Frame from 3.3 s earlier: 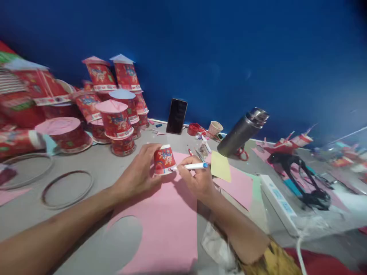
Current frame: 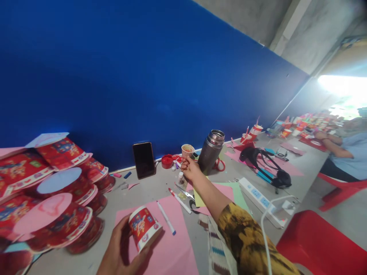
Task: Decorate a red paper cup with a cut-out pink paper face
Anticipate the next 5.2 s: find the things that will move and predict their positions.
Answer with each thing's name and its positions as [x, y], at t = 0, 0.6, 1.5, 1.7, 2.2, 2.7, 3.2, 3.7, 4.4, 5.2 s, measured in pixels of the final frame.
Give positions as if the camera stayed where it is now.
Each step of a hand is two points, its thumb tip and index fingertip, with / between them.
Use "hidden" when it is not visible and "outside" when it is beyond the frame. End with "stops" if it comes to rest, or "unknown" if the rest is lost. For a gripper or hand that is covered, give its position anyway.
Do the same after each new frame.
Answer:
red patterned paper cup: [144, 228] [146, 232] [140, 236] [143, 227] [145, 230] [146, 230] [146, 230] [141, 227] [135, 224] [138, 230]
white marker with red tip: [179, 201] [183, 206] [178, 161] [181, 150] [174, 155] [174, 157] [173, 159] [173, 160] [178, 169] [174, 231]
left hand: [153, 235]/[139, 215] [156, 250]/[139, 218] [153, 251]/[135, 220] [146, 236]/[134, 215] [143, 241]/[131, 218] unknown
right hand: [184, 152]/[181, 154] [183, 207]/[188, 208] [181, 170]/[181, 156] [175, 150]/[174, 149] [171, 156]/[171, 158] [170, 158]/[171, 159] [172, 159]/[171, 160] [172, 160]/[171, 161] [178, 165]/[179, 167] [169, 234]/[167, 234]

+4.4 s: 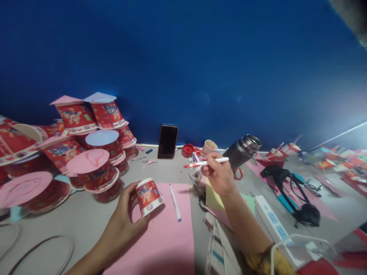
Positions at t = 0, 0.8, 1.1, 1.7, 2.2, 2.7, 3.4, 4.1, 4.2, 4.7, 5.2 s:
red patterned paper cup: [149, 196] [152, 203] [151, 204] [152, 205] [152, 206] [153, 205] [154, 206] [154, 207] [154, 207] [153, 205] [151, 208]
white marker with red tip: [206, 163] [190, 220] [187, 222] [184, 226] [185, 224] [186, 222] [186, 223] [186, 223] [187, 222] [189, 220] [182, 239]
left hand: [152, 209]/[141, 184] [156, 218]/[149, 185] [154, 218]/[150, 185] [155, 219]/[153, 187] [152, 219]/[152, 188] [151, 219]/[153, 188] [154, 220]/[154, 188] [153, 220]/[155, 189] [152, 221]/[155, 189] [157, 219]/[153, 187] [154, 219]/[153, 188]
right hand: [206, 158]/[204, 160] [183, 221]/[181, 220] [178, 223]/[175, 224] [175, 224]/[171, 228] [176, 223]/[172, 228] [178, 222]/[174, 225] [177, 223]/[173, 226] [178, 222]/[174, 225] [179, 221]/[176, 225] [181, 219]/[180, 223] [169, 237]/[167, 238]

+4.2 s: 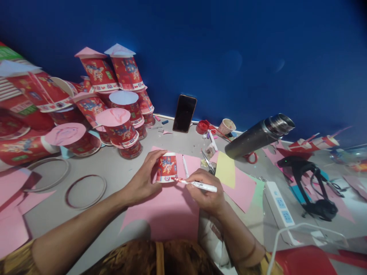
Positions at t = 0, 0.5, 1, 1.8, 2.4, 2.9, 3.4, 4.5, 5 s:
white marker with red tip: [197, 185] [199, 183] [191, 196] [191, 194] [190, 194] [191, 192] [190, 192] [195, 181] [196, 191]
left hand: [165, 179]/[169, 153] [170, 178]/[167, 152] [167, 178]/[167, 153] [167, 179]/[167, 153] [167, 178]/[167, 153] [169, 179]/[167, 153] [169, 179]/[167, 153] [174, 192]/[162, 152] [172, 178]/[166, 151]
right hand: [189, 182]/[187, 185] [192, 181]/[190, 184] [180, 192]/[178, 193] [181, 190]/[178, 192] [179, 191]/[177, 192] [181, 189]/[179, 191] [180, 190]/[178, 190] [187, 179]/[185, 175] [187, 187]/[182, 182]

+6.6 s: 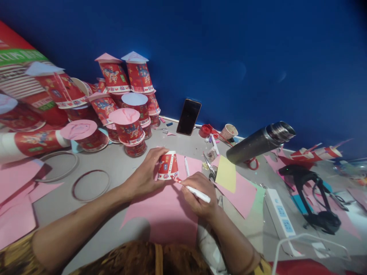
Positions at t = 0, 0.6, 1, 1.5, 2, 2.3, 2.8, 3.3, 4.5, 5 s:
white marker with red tip: [193, 190] [195, 188] [194, 189] [194, 188] [193, 191] [195, 191] [194, 191] [203, 179] [196, 192] [199, 191]
right hand: [184, 187]/[179, 185] [187, 185]/[183, 184] [185, 186]/[180, 184] [187, 184]/[184, 185] [186, 187]/[182, 188] [187, 187]/[183, 188] [186, 187]/[182, 189] [198, 179]/[193, 174] [188, 189]/[182, 190] [191, 187]/[186, 190]

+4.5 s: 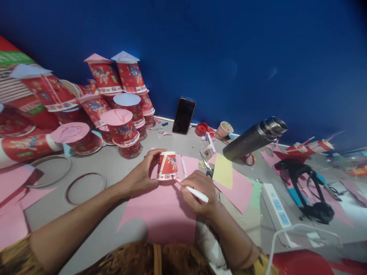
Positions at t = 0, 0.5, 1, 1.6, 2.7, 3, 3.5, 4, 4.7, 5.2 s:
white marker with red tip: [192, 190] [194, 189] [193, 189] [195, 189] [201, 180] [195, 176] [188, 183] [199, 189] [187, 193] [186, 192]
left hand: [166, 179]/[167, 152] [166, 179]/[167, 152] [167, 180]/[167, 152] [167, 180]/[167, 152] [167, 179]/[166, 151] [167, 181]/[163, 153] [169, 187]/[166, 149] [161, 179]/[165, 148] [158, 178]/[165, 151] [158, 177]/[165, 152]
right hand: [184, 188]/[178, 189] [187, 185]/[182, 189] [185, 185]/[181, 189] [186, 185]/[182, 188] [193, 178]/[187, 174] [185, 179]/[186, 175] [185, 181]/[179, 180] [190, 189]/[183, 180] [176, 190]/[174, 190] [176, 189]/[174, 190]

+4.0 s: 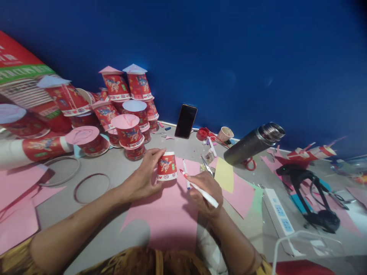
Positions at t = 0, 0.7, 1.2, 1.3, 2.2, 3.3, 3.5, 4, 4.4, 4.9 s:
white marker with red tip: [200, 189] [188, 194] [188, 193] [189, 193] [188, 193] [189, 191] [189, 191] [192, 190] [194, 188] [197, 183]
right hand: [191, 189]/[185, 180] [178, 191]/[176, 190] [178, 190]/[176, 190] [179, 190]/[177, 190] [177, 190]/[176, 190] [178, 188]/[177, 190] [178, 189]/[177, 190] [181, 186]/[180, 188] [184, 184]/[183, 186] [190, 179]/[187, 181]

